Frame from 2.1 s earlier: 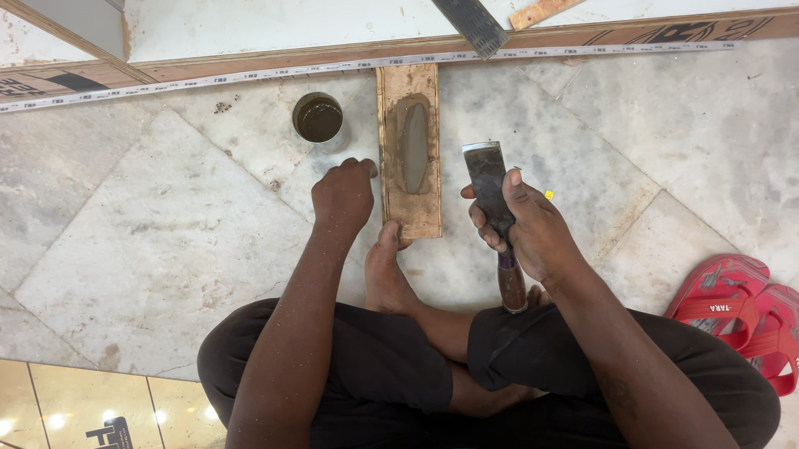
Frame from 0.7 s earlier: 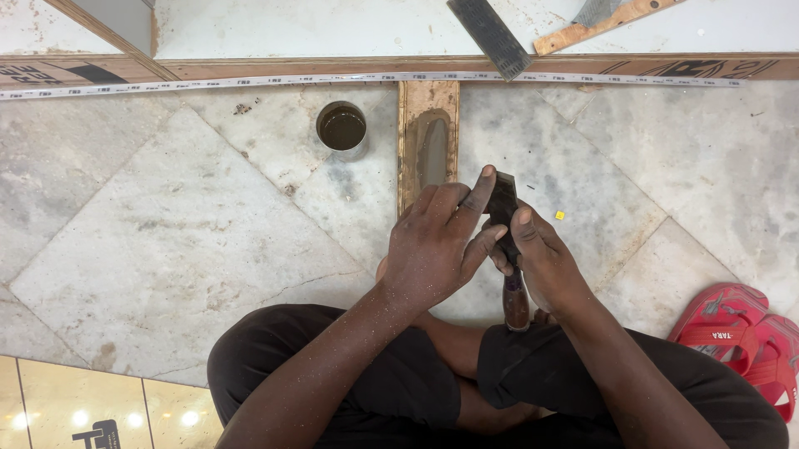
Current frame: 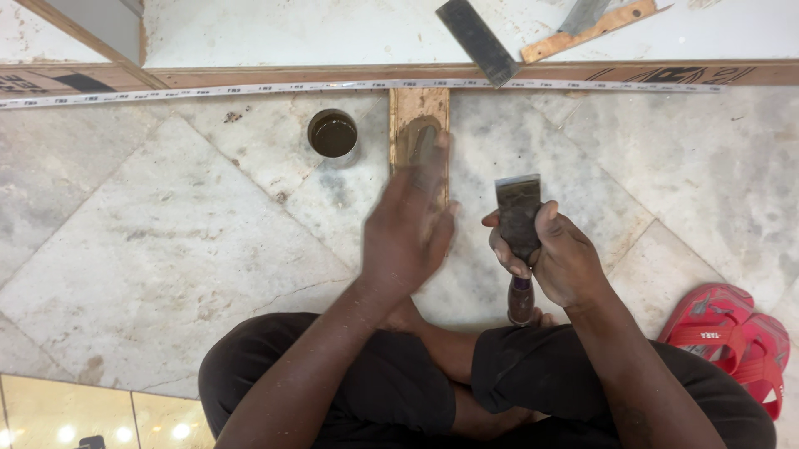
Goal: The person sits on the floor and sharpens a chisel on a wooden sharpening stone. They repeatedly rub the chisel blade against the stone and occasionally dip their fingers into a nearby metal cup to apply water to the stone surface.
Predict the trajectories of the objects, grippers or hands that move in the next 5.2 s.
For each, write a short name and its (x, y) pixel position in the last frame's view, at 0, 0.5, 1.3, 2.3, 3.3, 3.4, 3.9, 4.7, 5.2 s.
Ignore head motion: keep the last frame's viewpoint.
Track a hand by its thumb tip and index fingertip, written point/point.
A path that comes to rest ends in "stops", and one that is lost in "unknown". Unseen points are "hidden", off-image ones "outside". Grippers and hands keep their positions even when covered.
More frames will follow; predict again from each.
wide chisel with brown wooden handle: (521, 249) (526, 255) (512, 271) (494, 265) (468, 272) (469, 264) (504, 193) (512, 198) (515, 182)
left hand: (452, 209)/(450, 149) (395, 230)/(390, 200) (470, 225)/(476, 210) (463, 219)/(468, 215) (450, 205)/(450, 198) (441, 190)/(440, 184) (395, 206)/(405, 175) (403, 217)/(410, 191) (395, 213)/(412, 165)
right hand: (558, 204)/(491, 226) (567, 208)/(497, 228) (553, 216)/(485, 237) (536, 217)/(479, 231) (498, 220)/(465, 200) (487, 214)/(463, 189) (425, 191)/(420, 163) (430, 199)/(422, 178) (430, 190)/(424, 171)

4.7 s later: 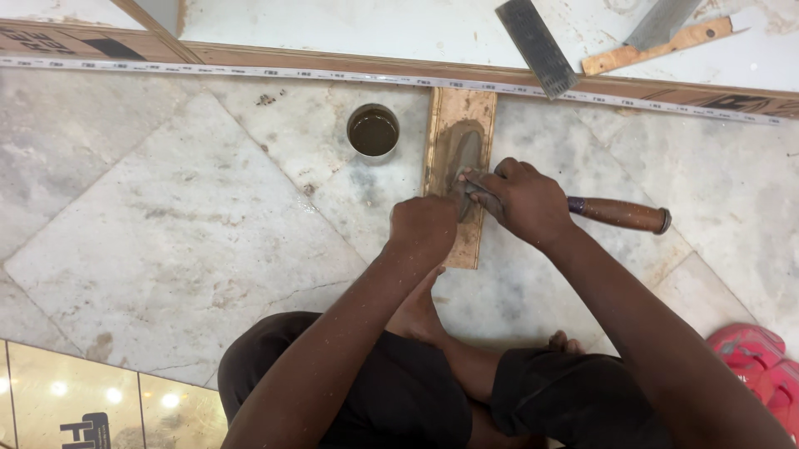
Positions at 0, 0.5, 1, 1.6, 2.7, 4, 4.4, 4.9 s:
wide chisel with brown wooden handle: (562, 202) (567, 186) (565, 176) (562, 203) (577, 178) (577, 202) (579, 190) (577, 209)
left hand: (443, 210)/(452, 184) (435, 206)/(458, 158) (438, 188)/(462, 148) (431, 206)/(458, 170) (443, 197)/(466, 168) (470, 248)/(461, 205) (478, 247)/(474, 182) (468, 253)/(461, 199)
right hand: (476, 195)/(469, 173) (477, 185)/(472, 166) (476, 166)/(476, 146) (475, 192)/(469, 172) (485, 174)/(483, 159) (487, 199)/(482, 180) (491, 194)/(486, 183) (492, 200)/(488, 191)

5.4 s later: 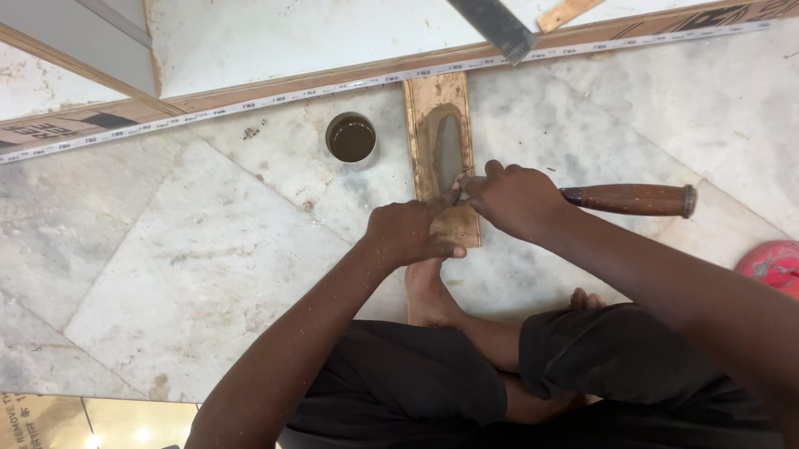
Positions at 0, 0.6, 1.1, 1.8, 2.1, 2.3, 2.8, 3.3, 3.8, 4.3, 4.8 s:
wide chisel with brown wooden handle: (569, 196) (562, 156) (559, 147) (582, 183) (574, 185) (570, 159) (559, 150) (528, 227) (520, 226) (557, 170) (564, 176)
left hand: (459, 250)/(449, 194) (466, 233)/(451, 169) (468, 232)/(452, 167) (466, 254)/(457, 194) (465, 256)/(458, 188) (466, 237)/(456, 168) (464, 226)/(448, 175) (428, 186)/(418, 176) (432, 189)/(426, 174) (444, 219)/(450, 179) (450, 239)/(458, 189)
right hand: (477, 200)/(465, 180) (467, 170)/(464, 154) (473, 177)/(469, 163) (484, 196)/(473, 180) (476, 196)/(469, 182) (474, 175)/(466, 160) (466, 171)/(466, 157) (497, 174)/(480, 176) (488, 170)/(470, 178) (462, 192)/(462, 175) (468, 199)/(460, 186)

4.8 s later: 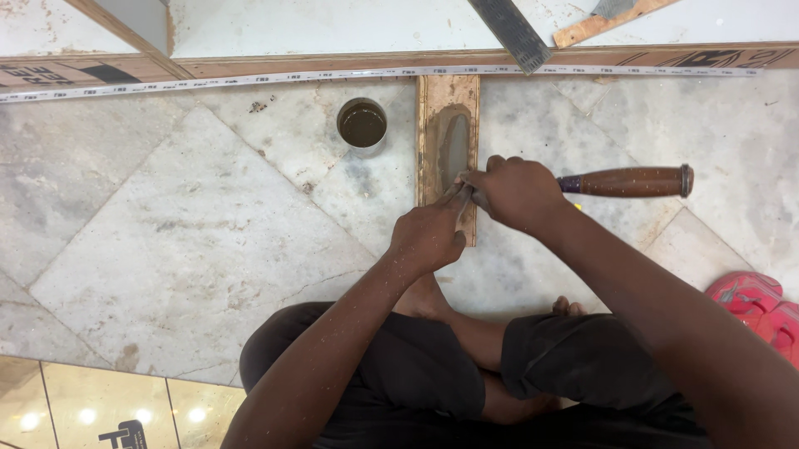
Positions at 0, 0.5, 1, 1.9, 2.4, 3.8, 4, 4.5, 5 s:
wide chisel with brown wooden handle: (571, 185) (570, 189) (574, 194) (574, 191) (579, 169) (576, 155) (580, 189) stops
left hand: (452, 236)/(464, 186) (450, 227)/(464, 182) (456, 232)/(471, 180) (453, 236)/(469, 181) (456, 220)/(466, 175) (475, 215)/(474, 159) (469, 241)/(472, 177) (468, 239)/(469, 178) (465, 239)/(467, 183)
right hand: (473, 198)/(466, 183) (478, 191)/(465, 176) (481, 187)/(474, 173) (480, 189)/(475, 175) (487, 177)/(477, 165) (484, 159)/(478, 141) (482, 184)/(474, 170) stops

